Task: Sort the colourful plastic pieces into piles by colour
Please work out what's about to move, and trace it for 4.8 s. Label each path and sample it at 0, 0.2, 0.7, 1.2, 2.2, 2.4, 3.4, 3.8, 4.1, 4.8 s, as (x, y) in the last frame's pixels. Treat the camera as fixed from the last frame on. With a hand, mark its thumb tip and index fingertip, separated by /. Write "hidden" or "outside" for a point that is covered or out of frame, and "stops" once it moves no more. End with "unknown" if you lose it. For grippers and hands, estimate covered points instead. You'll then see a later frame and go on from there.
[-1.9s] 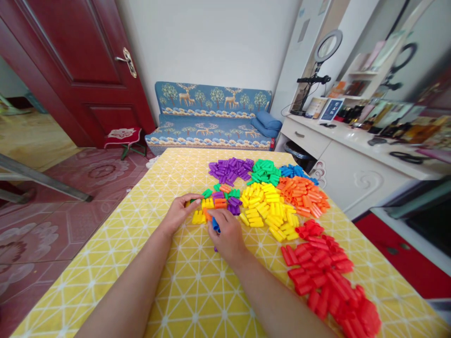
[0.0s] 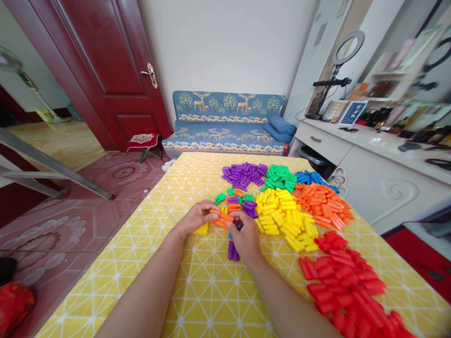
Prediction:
orange ridged piece: (225, 220) (231, 217) (220, 222) (221, 218) (293, 170) (317, 179) hidden hidden hidden hidden
orange ridged piece: (216, 214) (213, 213) (218, 207) (221, 214) (226, 229) stops
yellow ridged piece: (223, 209) (223, 209) (223, 209) (223, 209) (223, 209) (223, 209) (223, 209) (223, 209) (217, 216) (212, 221)
purple ridged piece: (250, 209) (250, 209) (250, 209) (250, 209) (250, 209) (250, 209) (250, 209) (250, 209) (250, 209) (228, 210)
orange ridged piece: (235, 207) (235, 207) (235, 207) (235, 207) (235, 207) (235, 207) (235, 207) (236, 208) (230, 207) (216, 206)
left hand: (219, 216)/(220, 214) (218, 213)/(217, 209) (216, 209)/(214, 204) (218, 215)/(221, 209) (219, 215)/(219, 211) (219, 214)/(220, 211) (216, 209)/(218, 207) (216, 208)/(218, 203) (217, 208)/(219, 203) (211, 200)/(217, 199)
right hand: (231, 222)/(231, 216) (235, 220)/(234, 214) (223, 224)/(222, 218) (224, 222)/(224, 216) (297, 169)/(299, 167) (320, 177)/(322, 176) unknown

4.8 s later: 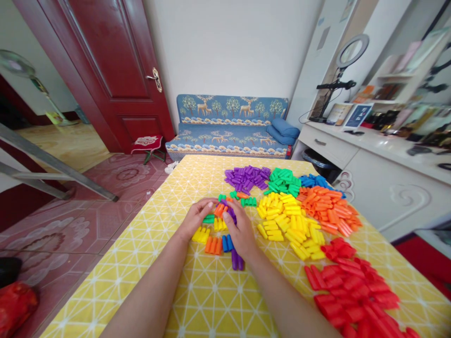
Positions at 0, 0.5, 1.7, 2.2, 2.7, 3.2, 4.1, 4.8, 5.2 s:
yellow ridged piece: (201, 235) (201, 234) (197, 243) stops
small yellow piece: (252, 245) (252, 245) (235, 231) hidden hidden hidden hidden hidden (237, 235)
small purple piece: hidden hidden (232, 223) (231, 226) (234, 223) (243, 219) (239, 224) (236, 224) (234, 224)
purple ridged piece: (231, 215) hidden (220, 219) (219, 221) (225, 219) (231, 216) (227, 218) (228, 214) (241, 171)
purple ridged piece: hidden hidden hidden hidden (216, 215) (211, 214) (211, 214) (208, 213) (206, 212)
small orange piece: (242, 195) (218, 196) (211, 196) stops
small green piece: (222, 198) (204, 194) (199, 196) stops
left hand: (214, 204)/(219, 203) (205, 199)/(213, 198) (208, 200)/(213, 199) (217, 208)/(220, 206) (223, 222)/(226, 212) (221, 217)/(221, 218) (221, 219)/(223, 215) (220, 215)/(219, 215) (220, 215)/(220, 214)
right hand: (227, 213)/(227, 201) (221, 202)/(220, 196) (229, 231)/(228, 210) (226, 230)/(224, 213) (228, 225)/(226, 214) (236, 217)/(234, 214) (230, 222)/(228, 219) (233, 218)/(232, 216) (243, 174)/(244, 172)

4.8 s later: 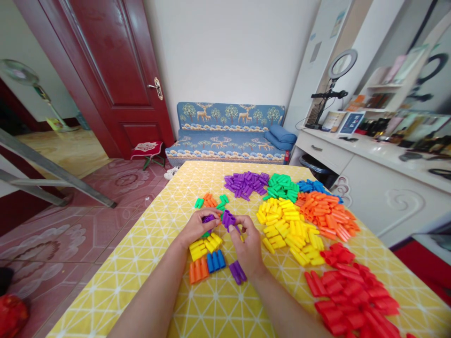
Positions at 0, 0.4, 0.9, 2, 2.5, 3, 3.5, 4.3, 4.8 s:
yellow ridged piece: (213, 242) (213, 242) (213, 242) (213, 242) (213, 242) (208, 250) (214, 246) stops
small yellow piece: hidden (238, 241) (238, 241) (214, 217) hidden hidden hidden hidden hidden
small purple piece: (236, 230) (234, 230) (234, 230) (233, 214) (229, 232) hidden hidden (227, 240) (227, 240)
purple ridged piece: (228, 220) (241, 177) hidden hidden hidden hidden hidden hidden hidden
purple ridged piece: (209, 219) (207, 218) (208, 217) (211, 228) (211, 228) (204, 233) (207, 234) (223, 218) (226, 212)
left hand: (220, 221)/(219, 221) (220, 221)/(220, 220) (221, 221)/(220, 221) (220, 220)/(220, 223) (203, 204)/(216, 210) (209, 206)/(217, 210) (215, 211)/(221, 210) (218, 217)/(222, 216) (222, 225)/(221, 214)
right hand: (233, 224)/(233, 222) (242, 180)/(244, 178) (241, 185)/(241, 185) (231, 214)/(235, 214) (228, 220)/(227, 226) (213, 238)/(208, 223) (210, 236)/(207, 227) (227, 222)/(220, 213) (231, 215)/(231, 209)

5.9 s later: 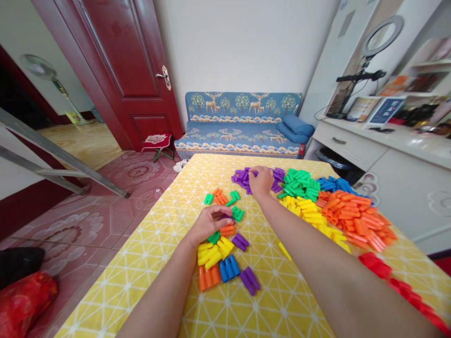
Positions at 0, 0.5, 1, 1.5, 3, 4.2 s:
small purple piece: (219, 217) (226, 235) stops
small orange piece: (221, 199) (221, 199) (221, 199) (218, 216) hidden (220, 216)
small green piece: (209, 199) (209, 199) hidden hidden (212, 215) (212, 216)
green ridged piece: (238, 214) (237, 214) (237, 224) (238, 237) stops
small green piece: (235, 195) (235, 195) (235, 195) hidden (232, 221) (230, 221)
left hand: (233, 222)/(232, 215) (216, 203)/(216, 195) (217, 203)/(216, 214) (219, 205)/(219, 205) (228, 215)/(228, 213) (226, 215)/(228, 212)
right hand: (252, 174)/(250, 172) (241, 219)/(243, 204) (241, 213)/(237, 209) (230, 207)/(223, 208) (235, 220)/(230, 216) (231, 222)/(228, 217)

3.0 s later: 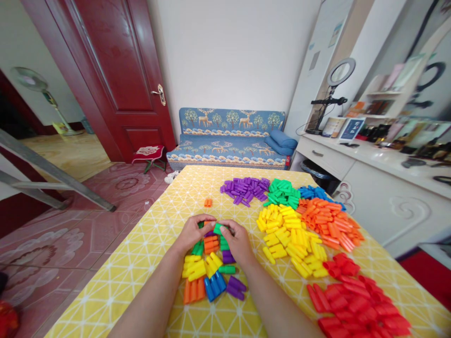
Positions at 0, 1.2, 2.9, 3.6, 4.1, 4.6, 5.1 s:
small orange piece: hidden (207, 224) (210, 222) (205, 234) (206, 240) stops
green ridged piece: (224, 244) (224, 244) (224, 244) (225, 242) (231, 233) (228, 231) (226, 232)
small green piece: (219, 229) (217, 230) (287, 183) hidden hidden hidden hidden
left hand: (215, 224)/(216, 222) (214, 224)/(217, 221) (214, 222)/(216, 221) (209, 215)/(209, 229) (217, 225)/(219, 227) stops
right hand: (222, 228)/(218, 224) (218, 230)/(216, 225) (288, 178)/(288, 179) (226, 248)/(224, 229) (231, 236)/(233, 231) (232, 235)/(229, 227) (228, 236)/(231, 223)

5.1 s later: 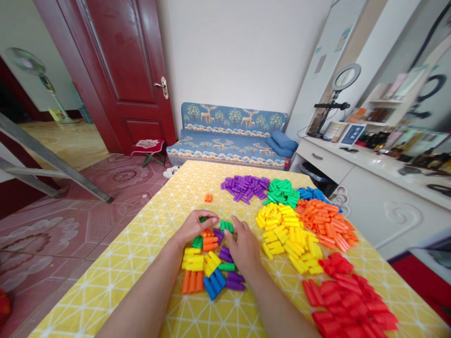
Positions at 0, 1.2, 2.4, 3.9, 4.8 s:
small purple piece: (218, 236) (218, 236) (218, 236) (227, 239) (227, 239)
green ridged piece: (227, 226) (251, 197) hidden hidden hidden
right hand: (229, 231)/(231, 218) (252, 199)/(252, 197) unknown

